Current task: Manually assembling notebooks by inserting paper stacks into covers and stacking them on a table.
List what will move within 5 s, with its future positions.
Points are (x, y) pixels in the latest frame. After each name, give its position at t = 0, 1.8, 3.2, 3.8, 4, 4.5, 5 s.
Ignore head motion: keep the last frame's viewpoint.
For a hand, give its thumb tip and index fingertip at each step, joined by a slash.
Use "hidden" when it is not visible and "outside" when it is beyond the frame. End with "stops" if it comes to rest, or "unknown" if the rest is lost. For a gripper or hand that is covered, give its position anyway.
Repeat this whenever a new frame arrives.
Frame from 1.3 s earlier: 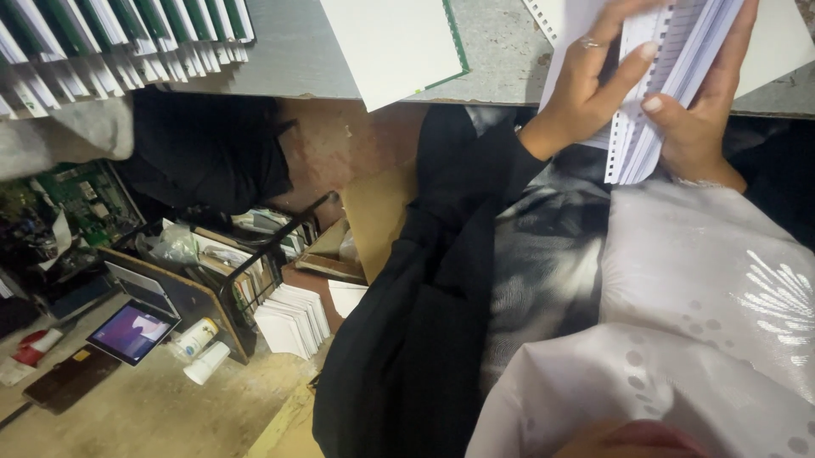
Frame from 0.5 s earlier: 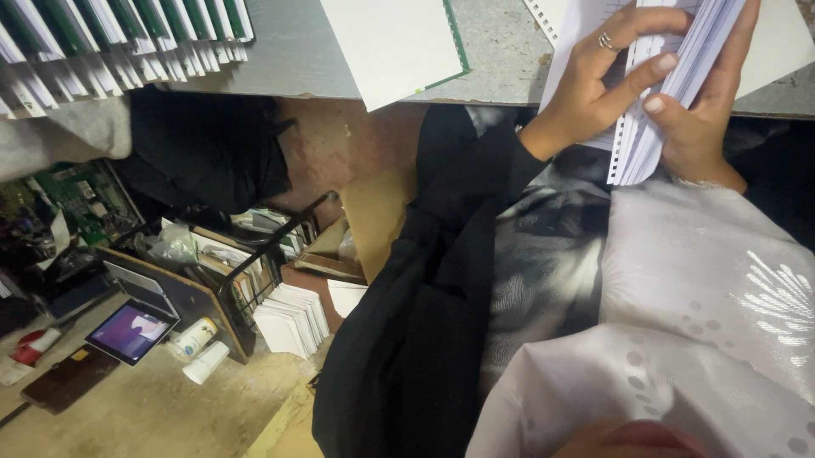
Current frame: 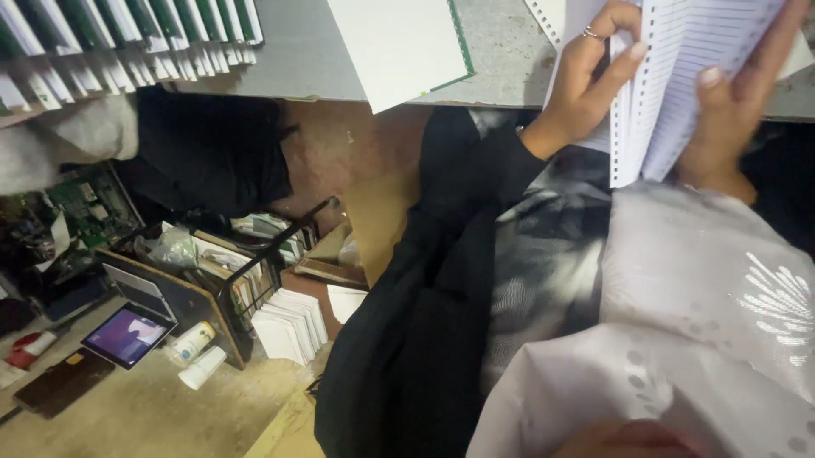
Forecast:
punched lined paper stack: (643, 83) (641, 81) hidden (701, 58) (761, 23) (714, 101) (720, 56)
white punched back cover: (548, 18) (548, 18) (654, 55) outside stops
left hand: (641, 45)/(646, 43) (533, 121)/(526, 147) (665, 66)/(624, 22) (590, 55)/outside (585, 41)/outside (565, 66)/(589, 21) (553, 51)/(584, 17)
right hand: (713, 72)/outside outside unknown

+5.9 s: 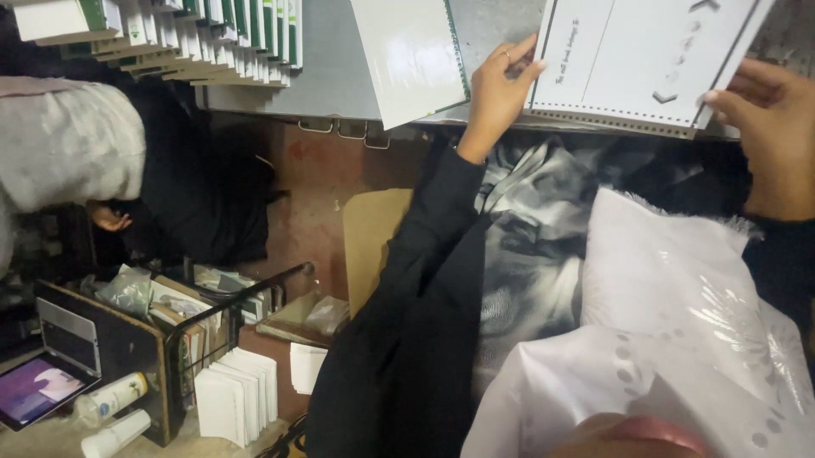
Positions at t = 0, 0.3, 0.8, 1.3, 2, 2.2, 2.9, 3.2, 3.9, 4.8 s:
punched lined paper stack: (643, 53) (631, 71) (634, 74) (631, 75) (631, 77) (639, 81) (639, 81) (639, 81) hidden hidden
green and white notebook front cover: (410, 56) (410, 56) (410, 56) (410, 56) (410, 56) (410, 56) (412, 64) (497, 66) (640, 65) (635, 81)
left hand: (543, 65)/(539, 35) (543, 79)/(540, 53) (547, 75)/(538, 55) (544, 76)/(537, 56) (539, 76)/(536, 58) (524, 76)/(521, 51) (385, 115)/(391, 121) (478, 142)/(494, 141) (542, 90)/(531, 62) (531, 113)/(508, 83)
right hand: (703, 96)/(710, 62) (688, 114)/(712, 84) (686, 113)/(711, 86) (714, 95)/(711, 92) (716, 99)/(724, 89) (718, 101)/(735, 80) (525, 174)/(520, 136) (573, 134)/(547, 115) (708, 90)/(730, 56) (704, 121)/(774, 91)

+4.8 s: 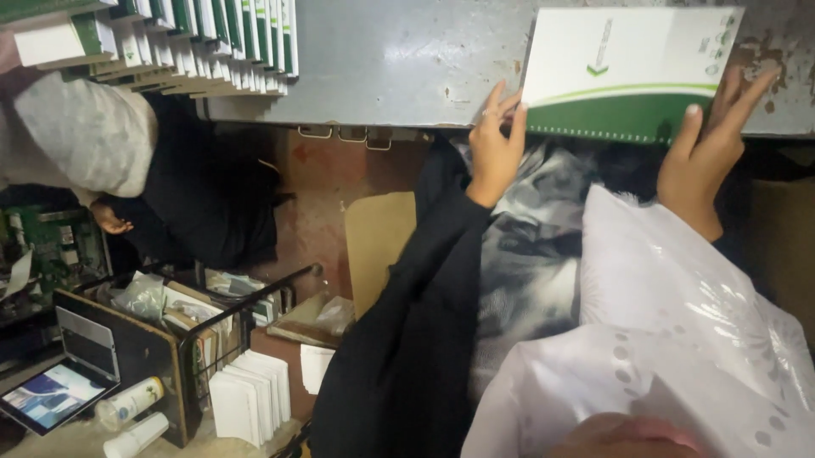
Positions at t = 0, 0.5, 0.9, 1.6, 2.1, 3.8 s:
punched lined paper stack: hidden hidden (620, 75) (616, 60) (622, 51) hidden
green and white notebook front cover: (627, 74) (619, 124) (612, 106) (611, 76) (615, 71) hidden
white punched back cover: hidden hidden (621, 61) (616, 47) (621, 39) hidden
left hand: (523, 110)/(499, 79) (518, 141)/(521, 134) (510, 133)/(502, 128) (511, 86)/(507, 54) (511, 89)/(509, 64) (614, 54)/(639, 49)
right hand: (702, 110)/(772, 78) (685, 158)/(736, 138) (672, 126)/(687, 111) (679, 76)/(698, 40) (688, 94)/(706, 49) unknown

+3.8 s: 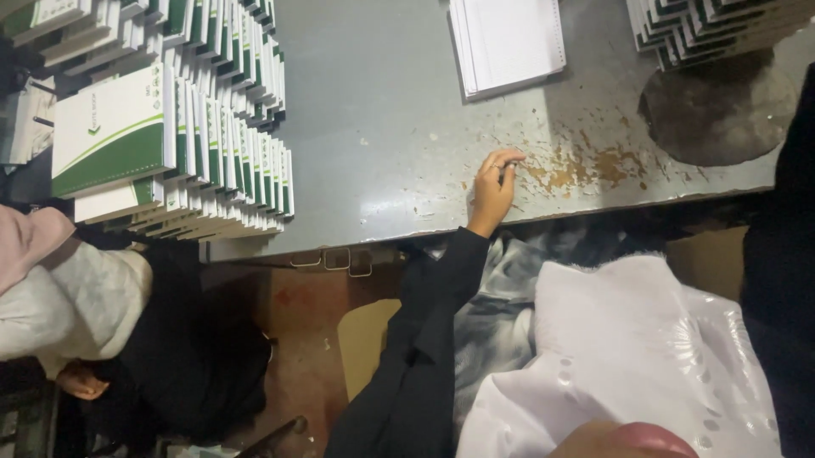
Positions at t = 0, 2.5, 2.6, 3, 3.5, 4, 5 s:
green and white notebook front cover: hidden hidden (299, 159) (462, 170) (484, 165) (456, 172) (369, 201)
punched lined paper stack: hidden hidden hidden hidden hidden (491, 152) (485, 172)

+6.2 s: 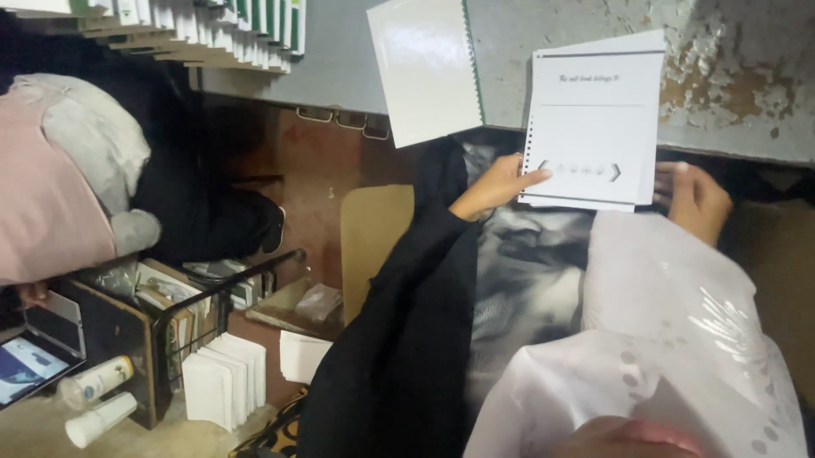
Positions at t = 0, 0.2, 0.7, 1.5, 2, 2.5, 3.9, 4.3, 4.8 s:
punched lined paper stack: (592, 127) (597, 129) (565, 104) (567, 116) (603, 151) (568, 123) (640, 63) (662, 95) (674, 64)
white punched back cover: (630, 41) (636, 45) (632, 111) (754, 103) (706, 92) stops
left hand: (549, 172)/(550, 166) (546, 150)/(550, 146) (536, 141)/(538, 135) (519, 170)/(536, 170) (501, 146)/(539, 150) (502, 149)/(505, 116) (551, 100)/(542, 72) (567, 75)/(573, 25) (585, 61)/(586, 5)
right hand: (681, 165)/(657, 170) (656, 165)/(647, 147) (685, 136)/(670, 127) (656, 139)/(729, 14) (654, 145)/(662, 127) (680, 90)/(704, 104) (685, 111)/(715, 89) (721, 90)/(735, 67) (717, 82)/(743, 32)

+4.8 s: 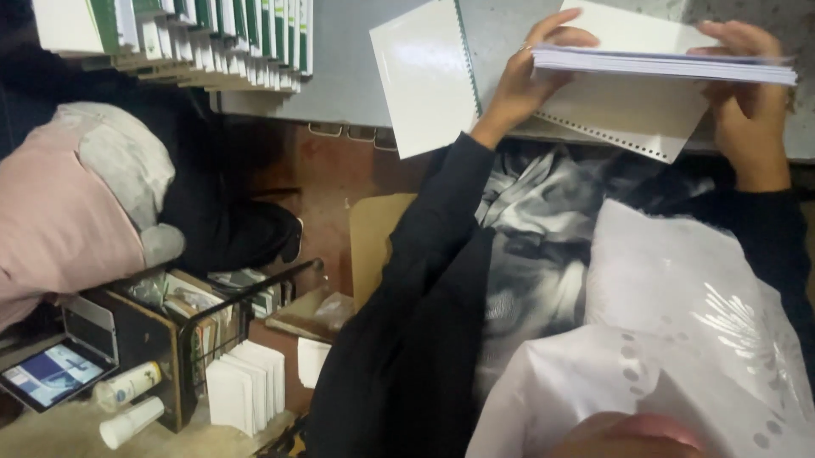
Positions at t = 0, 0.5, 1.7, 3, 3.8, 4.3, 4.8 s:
punched lined paper stack: (662, 66) (669, 52) (620, 116) (654, 87) (635, 102) (627, 127) (631, 130)
left hand: (575, 67)/(573, 14) (566, 73)/(564, 45) (584, 121)/(582, 95) (620, 77)/(625, 54) (626, 85)/(645, 73) (620, 103)/(634, 89) (620, 99)/(632, 92)
right hand: (707, 81)/(727, 32) (704, 78)/(718, 67) (647, 130)/(689, 103) (679, 113)/(686, 89) (626, 107)/(693, 46) (624, 144)/(674, 92) (630, 149)/(668, 101)

